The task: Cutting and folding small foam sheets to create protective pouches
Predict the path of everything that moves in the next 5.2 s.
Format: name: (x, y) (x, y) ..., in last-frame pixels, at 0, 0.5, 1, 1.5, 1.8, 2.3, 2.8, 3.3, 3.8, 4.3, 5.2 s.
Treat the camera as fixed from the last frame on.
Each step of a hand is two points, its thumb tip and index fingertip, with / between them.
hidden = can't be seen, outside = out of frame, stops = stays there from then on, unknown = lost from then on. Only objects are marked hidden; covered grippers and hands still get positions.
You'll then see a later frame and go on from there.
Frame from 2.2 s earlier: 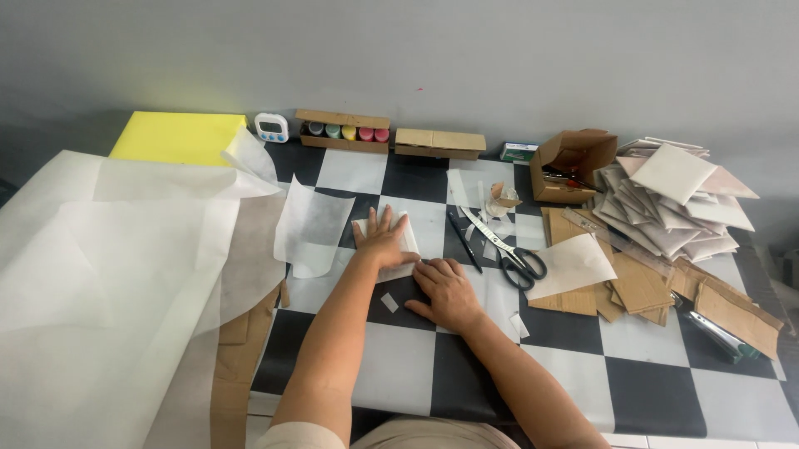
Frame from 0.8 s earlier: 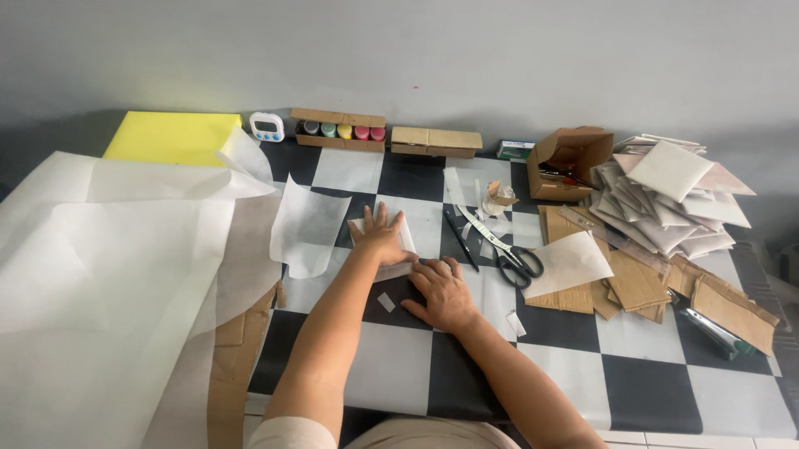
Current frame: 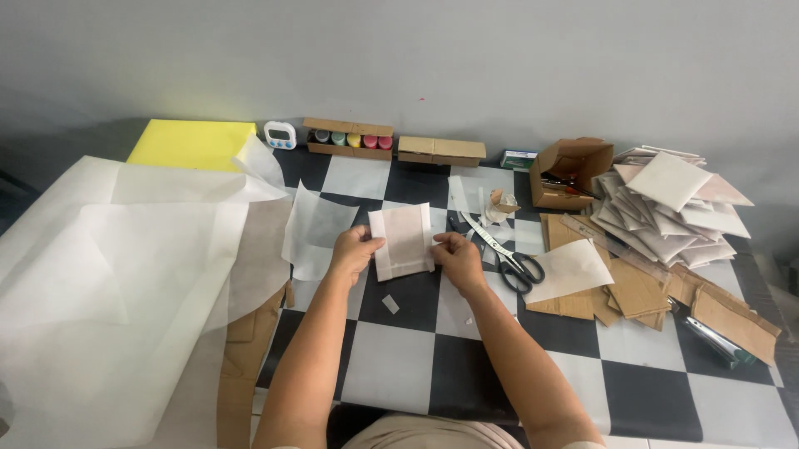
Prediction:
white foam pouch with cardboard insert: (402, 241) (409, 240) (408, 248) (409, 246) (411, 247) (408, 248) (412, 258) (412, 265) (434, 255) (444, 262) (448, 258)
black-handled scissors: (504, 254) (504, 254) (504, 254) (504, 254) (504, 254) (504, 254) (498, 249) (502, 251) (507, 246) (487, 268) (503, 267)
left hand: (387, 241)/(384, 232) (382, 242)/(385, 244) (382, 260)/(390, 254) (412, 254)/(414, 233) (413, 255)/(416, 233) (418, 254)/(410, 233) (431, 256)/(421, 235) (421, 246)/(414, 242) (427, 232)/(430, 233) (434, 238)/(441, 236) (437, 236)/(444, 232)
right hand: (435, 251)/(433, 238) (437, 234)/(432, 229) (431, 246)/(427, 236) (425, 249)/(427, 240) (426, 253)/(421, 227) (444, 243)/(437, 215) (490, 262)/(491, 250) (514, 275)/(512, 259) (504, 283)/(521, 242) (490, 297)/(491, 261) (493, 288)/(496, 251)

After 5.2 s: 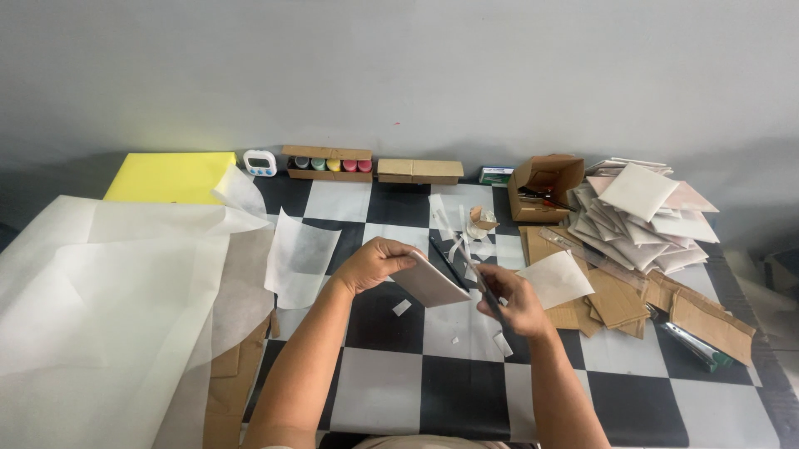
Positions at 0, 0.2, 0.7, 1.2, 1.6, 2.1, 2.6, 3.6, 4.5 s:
white foam pouch with cardboard insert: (428, 281) (425, 270) (409, 278) (400, 254) (419, 259) (440, 239) (422, 242) (365, 228) (355, 226)
black-handled scissors: (483, 287) (486, 260) (459, 245) (463, 268) (495, 272) (495, 272) (495, 272) (456, 265) (451, 249)
left hand: (417, 259)/(423, 255) (406, 249)/(413, 247) (396, 246)/(400, 242) (375, 233)/(373, 225) (398, 243)/(393, 234) (408, 251)/(404, 246) (408, 275)/(403, 273) (391, 243)/(400, 244) (388, 241)/(396, 241)
right hand: (475, 307)/(477, 270) (473, 290)/(482, 254) (440, 267)/(451, 246) (477, 280)/(469, 272) (436, 267)/(439, 261) (448, 258)/(456, 257) (445, 249)/(458, 235) (476, 282)/(469, 273) (444, 286)/(457, 255)

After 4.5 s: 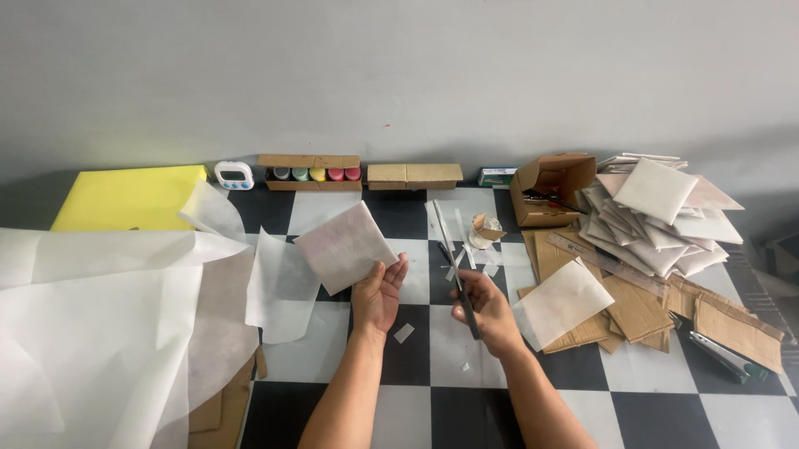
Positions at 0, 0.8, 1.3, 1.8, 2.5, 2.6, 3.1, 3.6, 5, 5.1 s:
white foam pouch with cardboard insert: (346, 247) (325, 246) stops
black-handled scissors: (456, 272) (417, 304) (421, 309) (419, 309) (417, 309) stops
left hand: (383, 262)/(392, 261) (361, 257)/(368, 252) stops
right hand: (450, 311)/(461, 274) (421, 336)/(419, 302) (424, 332)/(412, 310) stops

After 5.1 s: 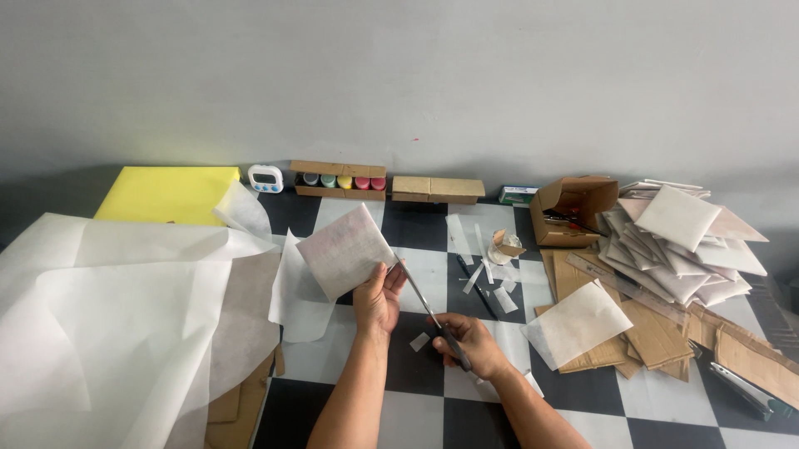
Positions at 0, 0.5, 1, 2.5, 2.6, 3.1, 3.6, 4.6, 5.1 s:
white foam pouch with cardboard insert: (347, 252) (347, 251) (351, 247) (466, 324) (461, 313) (464, 302) (470, 311) (457, 318) (467, 326)
black-handled scissors: (434, 319) (436, 314) (461, 291) (474, 273) stops
left hand: (383, 261)/(386, 260) (383, 261)/(387, 265) (389, 263)/(396, 265) (435, 293)/(424, 260) (428, 286)/(409, 256) (439, 293)/(440, 296) (448, 301)/(445, 310) (421, 282)/(428, 300) (437, 293)/(438, 308)
right hand: (432, 341)/(428, 323) (434, 336)/(431, 321) (466, 324)/(473, 288) (495, 298)/(490, 297) (501, 291)/(503, 281) (482, 299)/(485, 306) (491, 291)/(487, 300) (475, 299)/(476, 312) (498, 293)/(496, 303)

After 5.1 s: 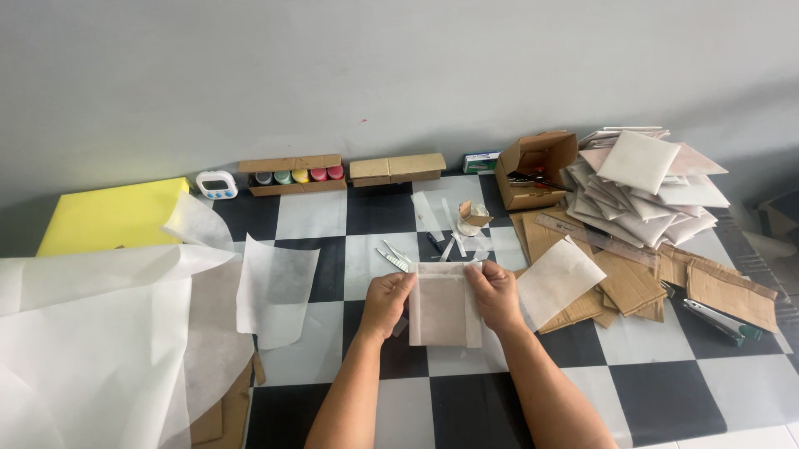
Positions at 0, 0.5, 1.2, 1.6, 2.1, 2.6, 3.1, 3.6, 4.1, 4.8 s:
white foam pouch with cardboard insert: (446, 304) (444, 304) (442, 291) (439, 280) (432, 265) (434, 263) (467, 239) (459, 252) (444, 246) (432, 245)
left hand: (411, 277)/(414, 291) (418, 280)/(418, 301) (416, 278)/(416, 296) (413, 275)/(410, 298) (397, 266)/(407, 286) (404, 270)/(407, 288) (408, 279)/(422, 261) (439, 286)/(439, 295) (418, 275)/(422, 286) (432, 278)/(432, 275)
right hand: (472, 267)/(472, 277) (478, 263)/(475, 271) (463, 272)/(463, 275) (453, 276)/(454, 276) (454, 278)/(453, 276) (457, 275)/(456, 272) (473, 259)/(479, 256) (437, 282)/(446, 273) (463, 266)/(467, 273) (450, 276)/(450, 279)

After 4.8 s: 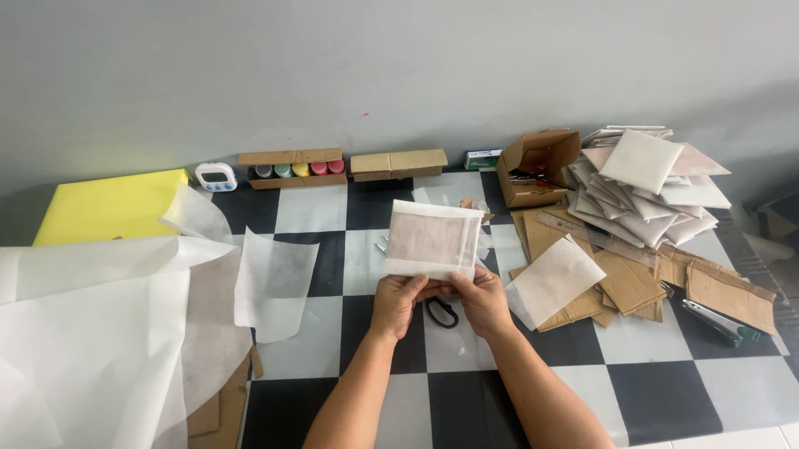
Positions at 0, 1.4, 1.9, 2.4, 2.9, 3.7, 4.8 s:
white foam pouch with cardboard insert: (433, 241) (436, 252) (434, 252) (454, 267) (431, 244) (363, 234) (316, 245)
black-handled scissors: (432, 287) (432, 287) (432, 287) (432, 287) (432, 287) (426, 279) (372, 305)
left hand: (433, 273)/(433, 270) (378, 265)/(413, 256) (418, 272)/(423, 259) (434, 282)/(443, 270) (406, 253)/(412, 273) (367, 257)/(362, 250) (334, 255)/(335, 248)
right hand: (450, 272)/(451, 275) (478, 258)/(474, 253) (474, 256)/(477, 255) (480, 259)/(480, 270) (477, 255)/(474, 262) (437, 294)/(441, 278) (407, 329)/(412, 296)

